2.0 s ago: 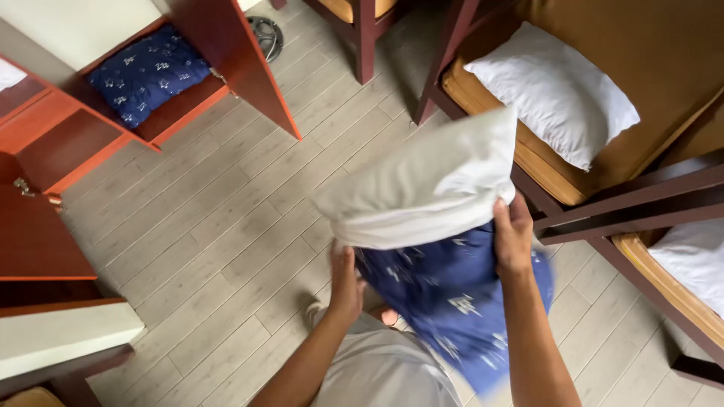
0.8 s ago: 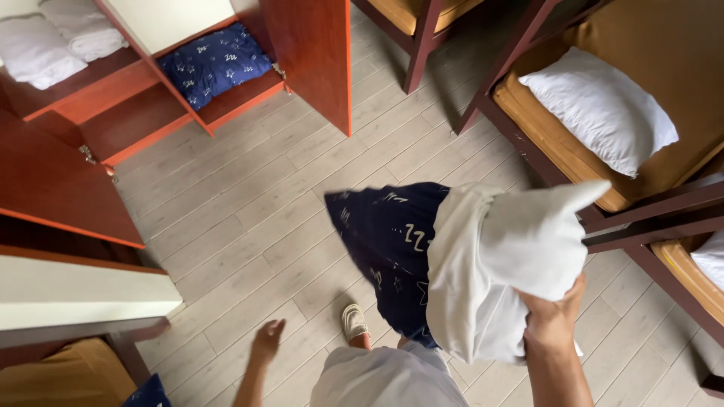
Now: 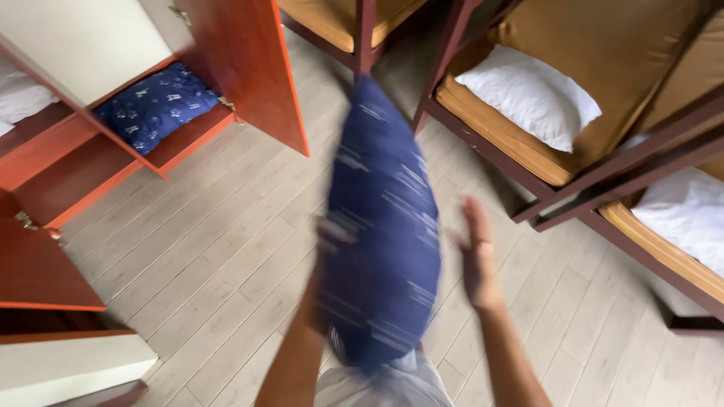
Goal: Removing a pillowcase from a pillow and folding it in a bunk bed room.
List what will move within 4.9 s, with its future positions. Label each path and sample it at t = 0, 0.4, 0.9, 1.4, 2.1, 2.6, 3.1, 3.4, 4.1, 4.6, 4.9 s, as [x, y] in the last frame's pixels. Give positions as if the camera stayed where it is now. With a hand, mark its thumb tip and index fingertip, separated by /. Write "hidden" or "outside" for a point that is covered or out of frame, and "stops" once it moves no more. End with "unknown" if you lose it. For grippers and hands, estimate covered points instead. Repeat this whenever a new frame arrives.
navy star-print pillow: [379, 232] [412, 282] [421, 320] [475, 355] [473, 374] [428, 307] [417, 340] [406, 330] [414, 353] stops
white pillowcase: [385, 309] [333, 285] [355, 253] [377, 220] [366, 267] [371, 237] [359, 253] [358, 253] [342, 264] [338, 275] [358, 287]
left hand: [346, 255]/[340, 232] [392, 284]/[365, 233] [388, 311]/[360, 252] [341, 247]/[331, 229] [361, 276]/[357, 271] [377, 262]/[367, 234] [407, 295]/[399, 278] [327, 289]/[327, 276] [365, 302]/[351, 268] [356, 316]/[321, 286] [355, 320]/[320, 279]
right hand: [484, 246]/[475, 202] [411, 285]/[416, 242] [440, 268]/[426, 263] [585, 357]/[586, 371] [541, 328]/[548, 334] [463, 310]/[460, 260] [410, 277]/[409, 252] [414, 280]/[405, 257] [380, 314]/[373, 283] [382, 321]/[371, 298] [421, 317]/[401, 298]

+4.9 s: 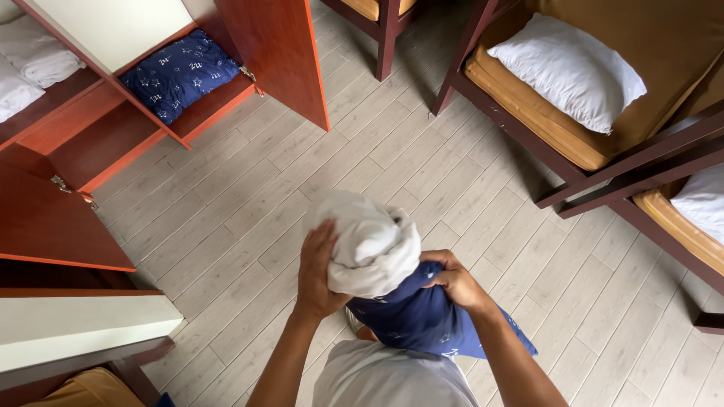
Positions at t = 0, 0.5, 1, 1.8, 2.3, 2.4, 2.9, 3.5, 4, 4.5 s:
navy star-print pillow: [419, 311] [401, 298] [400, 291] [404, 276] [369, 268] [349, 277] [399, 239] [454, 260] [471, 266] [465, 224]
white pillowcase: [368, 243] [358, 242] [374, 220] [408, 193] [362, 194] [359, 196] [232, 204] [307, 252] [363, 198] [421, 143]
left hand: [362, 275]/[331, 231] [387, 270]/[383, 254] [317, 250]/[280, 231] [374, 259]/[364, 242] [361, 252]/[344, 232] [375, 258]/[363, 238] [169, 228]/[172, 210] [317, 242]/[303, 212] [412, 197]/[414, 189] [441, 182]/[432, 181]
right hand: [429, 282]/[411, 263] [402, 298]/[416, 224] [438, 245]/[442, 216] [445, 175]/[445, 151] [352, 290]/[392, 225] [365, 275]/[390, 223] [450, 250]/[452, 227] [529, 258]/[528, 255] [555, 276]/[542, 261] [516, 253]/[510, 250]

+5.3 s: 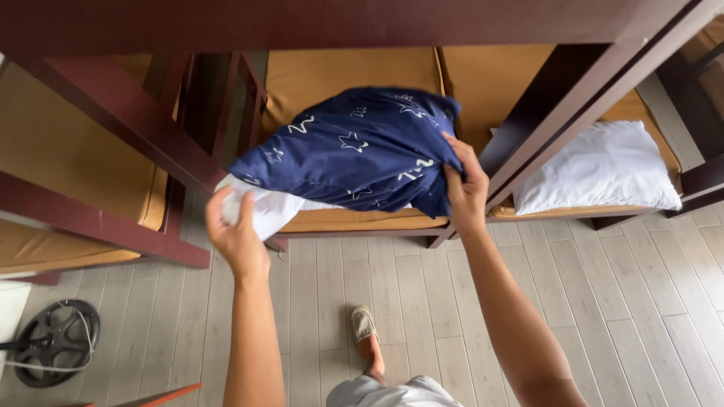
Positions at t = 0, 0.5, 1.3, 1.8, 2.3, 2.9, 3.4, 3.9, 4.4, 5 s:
navy star-print pillow: [356, 153] [386, 160] stops
white pillowcase: [262, 209] [282, 309] [400, 385] outside outside outside outside outside outside outside
left hand: [256, 196]/[239, 187] [272, 279]/[260, 271] outside/[386, 354] outside outside outside outside outside outside/[389, 401] outside/[386, 401]
right hand: [446, 162]/[442, 147] [387, 241]/[385, 238] [420, 402]/[398, 312] outside outside outside outside outside outside outside

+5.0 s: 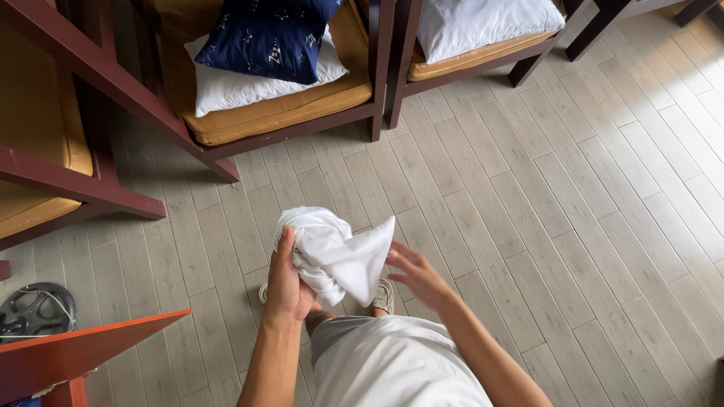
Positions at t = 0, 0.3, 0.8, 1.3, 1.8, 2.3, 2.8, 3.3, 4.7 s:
white pillowcase: [334, 254] [346, 249] [383, 270] [339, 263] [330, 279] [337, 250] [415, 244] [398, 244] [370, 273]
left hand: [283, 229]/[311, 219] [299, 240]/[289, 232] [369, 229]/[365, 233] [292, 231]/[298, 217] [287, 266]/[297, 245] [194, 246]/[191, 246] [384, 260]/[389, 243] [333, 238]/[340, 226] [385, 252]/[365, 237]
right hand: [392, 254]/[385, 242] [399, 233]/[389, 232] [379, 264]/[388, 243] [390, 264]/[386, 254] [358, 255]/[370, 221] [409, 233]/[389, 225] [432, 239]/[402, 221] [427, 250]/[417, 226] [385, 247]/[380, 248]

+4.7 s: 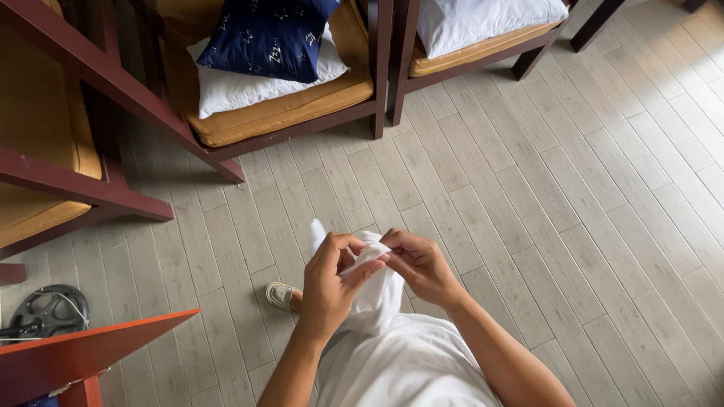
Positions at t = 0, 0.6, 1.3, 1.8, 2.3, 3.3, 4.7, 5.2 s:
white pillowcase: [368, 283] [373, 276] [391, 252] [371, 251] [373, 279] [399, 258] [359, 263] [360, 261]
left hand: [382, 261]/[362, 247] [371, 265]/[370, 255] [305, 259]/[294, 265] [309, 264]/[314, 242] [353, 261]/[327, 245] [315, 240]/[330, 234] [324, 242]/[343, 242] [338, 254]/[326, 230]
right hand: [382, 256]/[378, 257] [386, 275]/[389, 263] [502, 190]/[500, 189] [453, 211]/[460, 186] [401, 234]/[391, 235] [480, 225]/[466, 220] [366, 263]/[362, 248] [396, 262]/[390, 248]

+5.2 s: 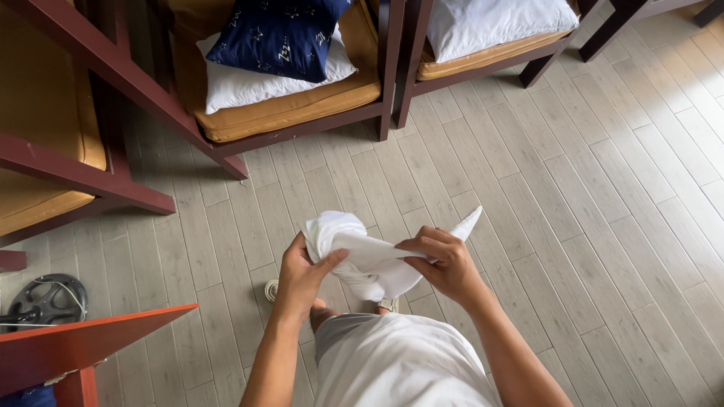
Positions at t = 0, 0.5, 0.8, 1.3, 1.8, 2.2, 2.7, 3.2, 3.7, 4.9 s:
white pillowcase: [368, 258] [349, 254] [324, 250] [334, 247] [366, 248] [368, 257] [390, 265] [389, 265] [380, 258] [365, 268]
left hand: [346, 250]/[335, 226] [276, 233]/[286, 222] [236, 229]/[245, 220] [231, 234]/[247, 223] [291, 229]/[306, 221] [376, 262]/[344, 223] [331, 244]/[329, 234] [363, 247]/[341, 228] [296, 232]/[314, 227] [352, 252]/[348, 238]
right hand: [403, 261]/[398, 246] [431, 263]/[426, 247] [473, 250]/[468, 239] [512, 225]/[506, 221] [497, 213]/[498, 200] [384, 254]/[384, 252] [411, 248]/[411, 249] [413, 256]/[413, 255] [453, 246]/[450, 246] [397, 235]/[391, 242]

